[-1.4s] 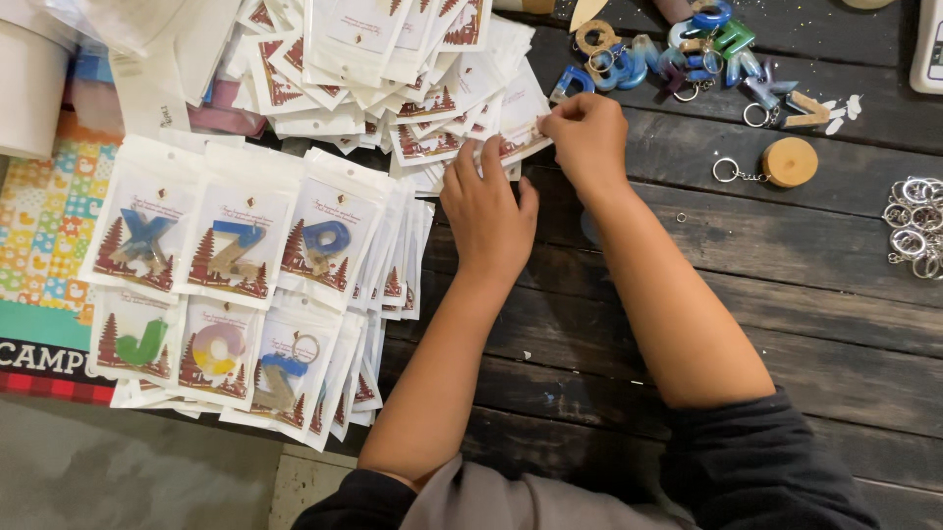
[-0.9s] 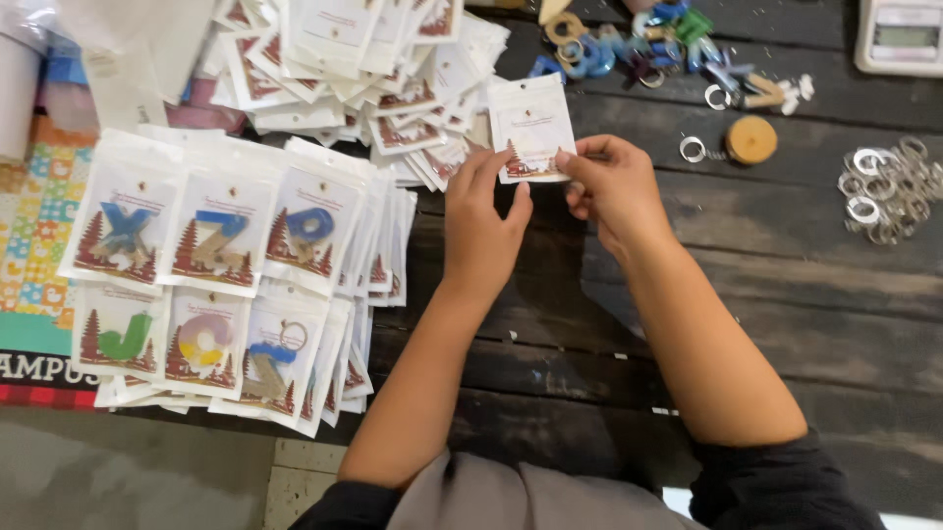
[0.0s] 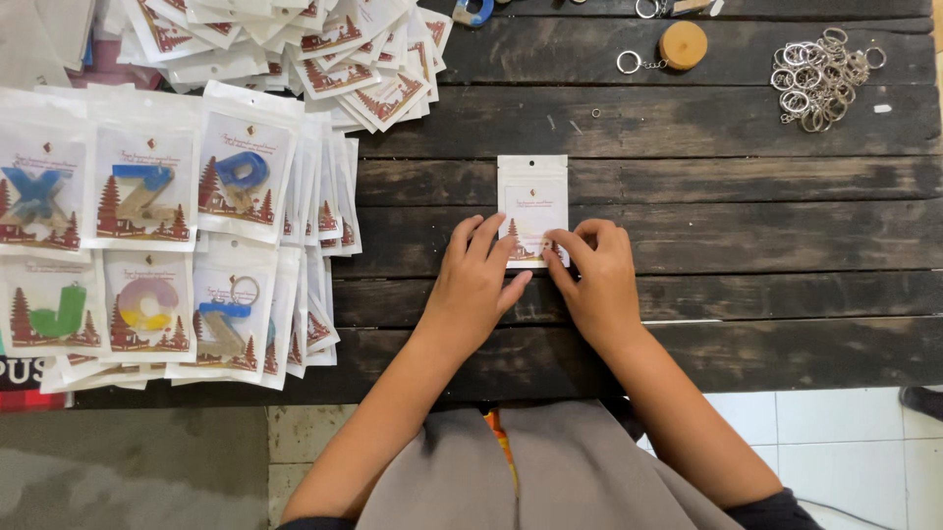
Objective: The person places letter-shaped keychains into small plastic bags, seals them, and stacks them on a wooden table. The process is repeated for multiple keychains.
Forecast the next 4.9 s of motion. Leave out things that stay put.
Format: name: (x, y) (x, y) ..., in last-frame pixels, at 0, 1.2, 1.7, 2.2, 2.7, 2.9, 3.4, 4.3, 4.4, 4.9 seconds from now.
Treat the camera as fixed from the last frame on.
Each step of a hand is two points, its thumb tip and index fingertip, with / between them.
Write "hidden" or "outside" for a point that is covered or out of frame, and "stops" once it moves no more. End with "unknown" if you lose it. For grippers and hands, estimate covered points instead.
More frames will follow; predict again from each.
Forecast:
blue resin letter D keychain: (473, 10) (476, 8) (492, 10) (537, 136) (533, 176) (532, 175) (538, 176) (545, 168) (556, 158) (564, 151)
left hand: (528, 271)/(510, 243) (461, 17)/outside (476, 4)/outside (521, 134)/(515, 106) (520, 174)/(515, 149) (521, 173)/(517, 148) (522, 174)/(519, 151) (517, 158)/(507, 133) (504, 153)/(497, 127) (515, 193)/(507, 170)
right hand: (551, 247)/(553, 236) (481, 26)/outside (495, 36)/outside (552, 151)/(554, 103) (556, 175)/(551, 149) (555, 172)/(552, 151) (560, 166)/(553, 147) (564, 162)/(561, 143) (572, 154)/(568, 136) (587, 148)/(582, 128)

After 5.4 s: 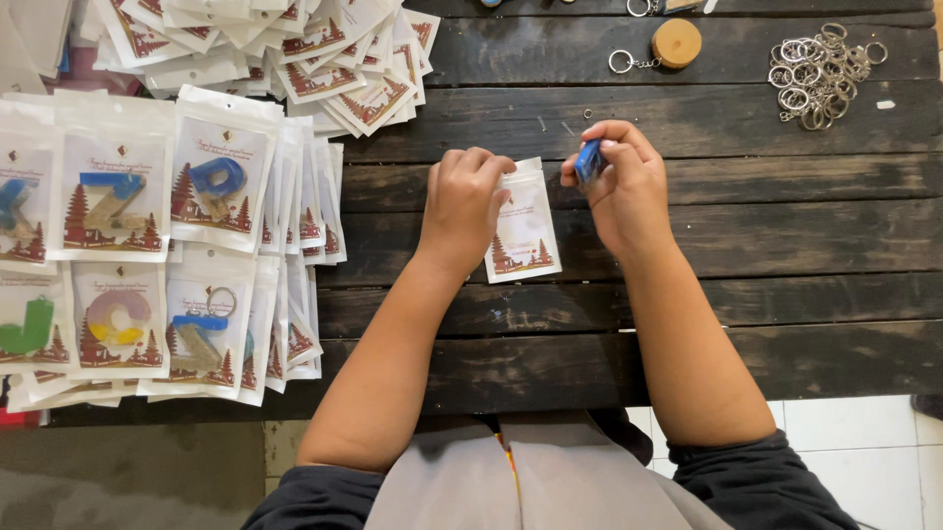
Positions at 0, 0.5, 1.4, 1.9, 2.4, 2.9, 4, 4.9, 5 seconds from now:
blue resin letter D keychain: (588, 163) (587, 180) (599, 178) (605, 172) hidden hidden (588, 164) (565, 151) (566, 153)
left hand: (502, 194)/(511, 172) (531, 194)/(537, 155) (517, 155)/(570, 169) (493, 145)/(568, 158) (485, 145)/(556, 156) (492, 146)/(559, 159) (499, 146)/(560, 153) (523, 159)/(571, 173) (526, 161)/(574, 177)
right hand: (602, 143)/(589, 139) (535, 176)/(540, 152) (543, 179)/(554, 162) (553, 157)/(551, 170) (563, 161)/(548, 187) (556, 171)/(555, 177) (586, 166)/(578, 135) (569, 153)/(583, 125) (568, 154)/(582, 131)

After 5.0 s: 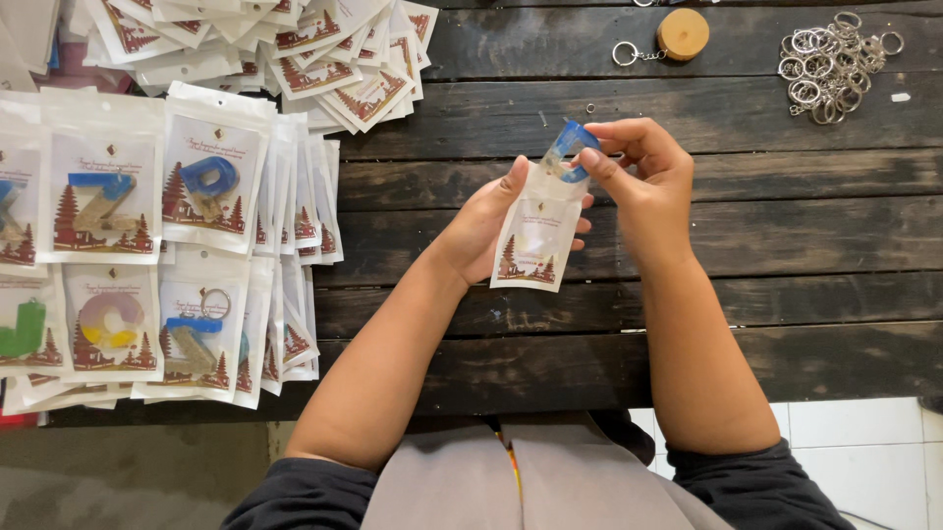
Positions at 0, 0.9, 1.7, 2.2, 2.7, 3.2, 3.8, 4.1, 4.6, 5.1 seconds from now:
white zip pouch with red temple print: (536, 224) (536, 228) (533, 229) (529, 235) (531, 237) (528, 236) (535, 215) (518, 192) (529, 180) (530, 185)
blue resin letter D keychain: (569, 152) (549, 201) (532, 237) (532, 247) (532, 252) (531, 252) (536, 239) (522, 213) (534, 203) (535, 209)
left hand: (527, 160)/(577, 176) (529, 167)/(575, 174) (527, 162)/(573, 158) (528, 166)/(561, 168) (528, 160)/(560, 173) (525, 159)/(558, 170) (502, 150)/(547, 162) (460, 130)/(522, 132) (538, 166)/(527, 149) (532, 157)/(532, 160)
right hand: (570, 153)/(585, 129) (554, 184)/(560, 182) (538, 225)/(556, 208) (534, 228)/(573, 237) (539, 224)/(573, 245) (534, 222)/(546, 240) (534, 208)/(535, 194) (557, 165)/(565, 135) (545, 165)/(555, 157) (539, 163)/(545, 165)

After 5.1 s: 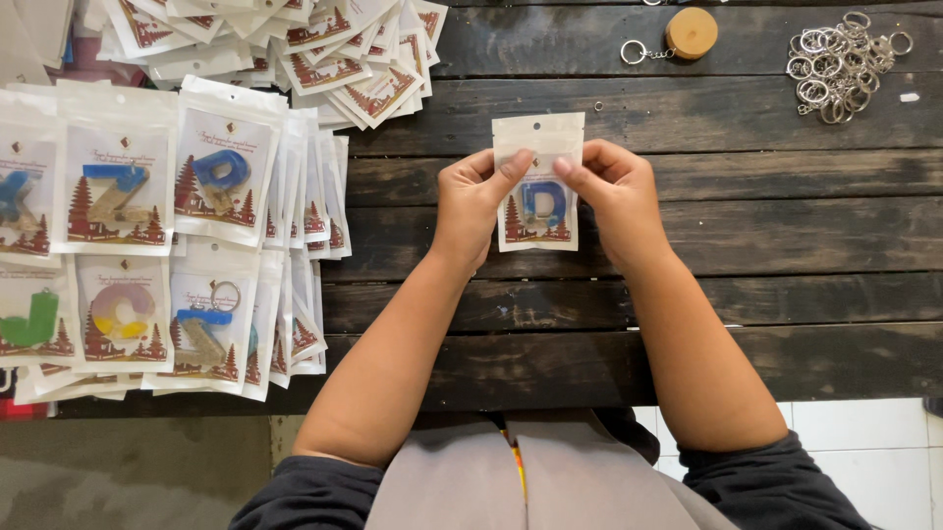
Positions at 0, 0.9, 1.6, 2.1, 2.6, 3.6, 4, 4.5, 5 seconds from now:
white zip pouch with red temple print: (538, 181) (549, 195) (537, 205) (545, 192) (539, 183) (530, 190) (545, 167) (373, 212) (22, 250)
blue resin letter D keychain: (542, 205) (549, 216) (539, 226) (545, 216) (537, 204) (529, 211) (541, 188) (374, 233) (6, 268)
left hand: (540, 153)/(540, 156) (550, 166)/(551, 162) (538, 162)/(535, 158) (520, 149)/(513, 153) (509, 145)/(506, 142) (499, 138)/(503, 140) (492, 191)/(489, 158) (251, 329)/(234, 303) outside
right hand: (547, 159)/(552, 161) (579, 146)/(568, 148) (542, 159)/(546, 174) (573, 145)/(575, 157) (579, 150)/(576, 147) (568, 164)/(572, 152) (592, 149)/(595, 138) (423, 180)/(424, 151) (40, 246)/outside

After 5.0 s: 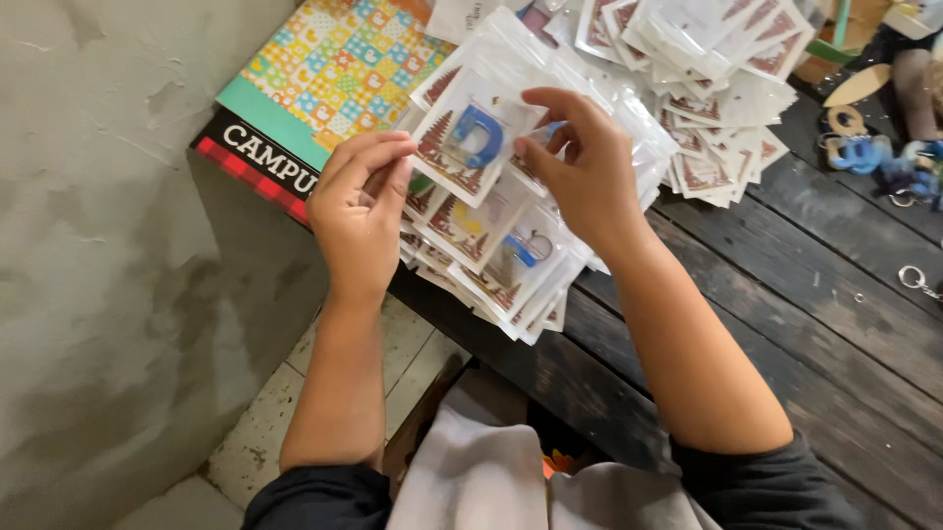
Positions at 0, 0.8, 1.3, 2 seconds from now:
white zip pouch with red temple print: (476, 130) (447, 135) (445, 126) (445, 126)
blue resin letter D keychain: (474, 138) (446, 141) stops
left hand: (404, 158)/(415, 150) (382, 159)/(393, 144) (748, 262)/(785, 248) (788, 184)/(798, 128)
right hand: (522, 144)/(522, 104) (496, 136)/(489, 100) (691, 183)/(684, 169) (774, 131)/(790, 129)

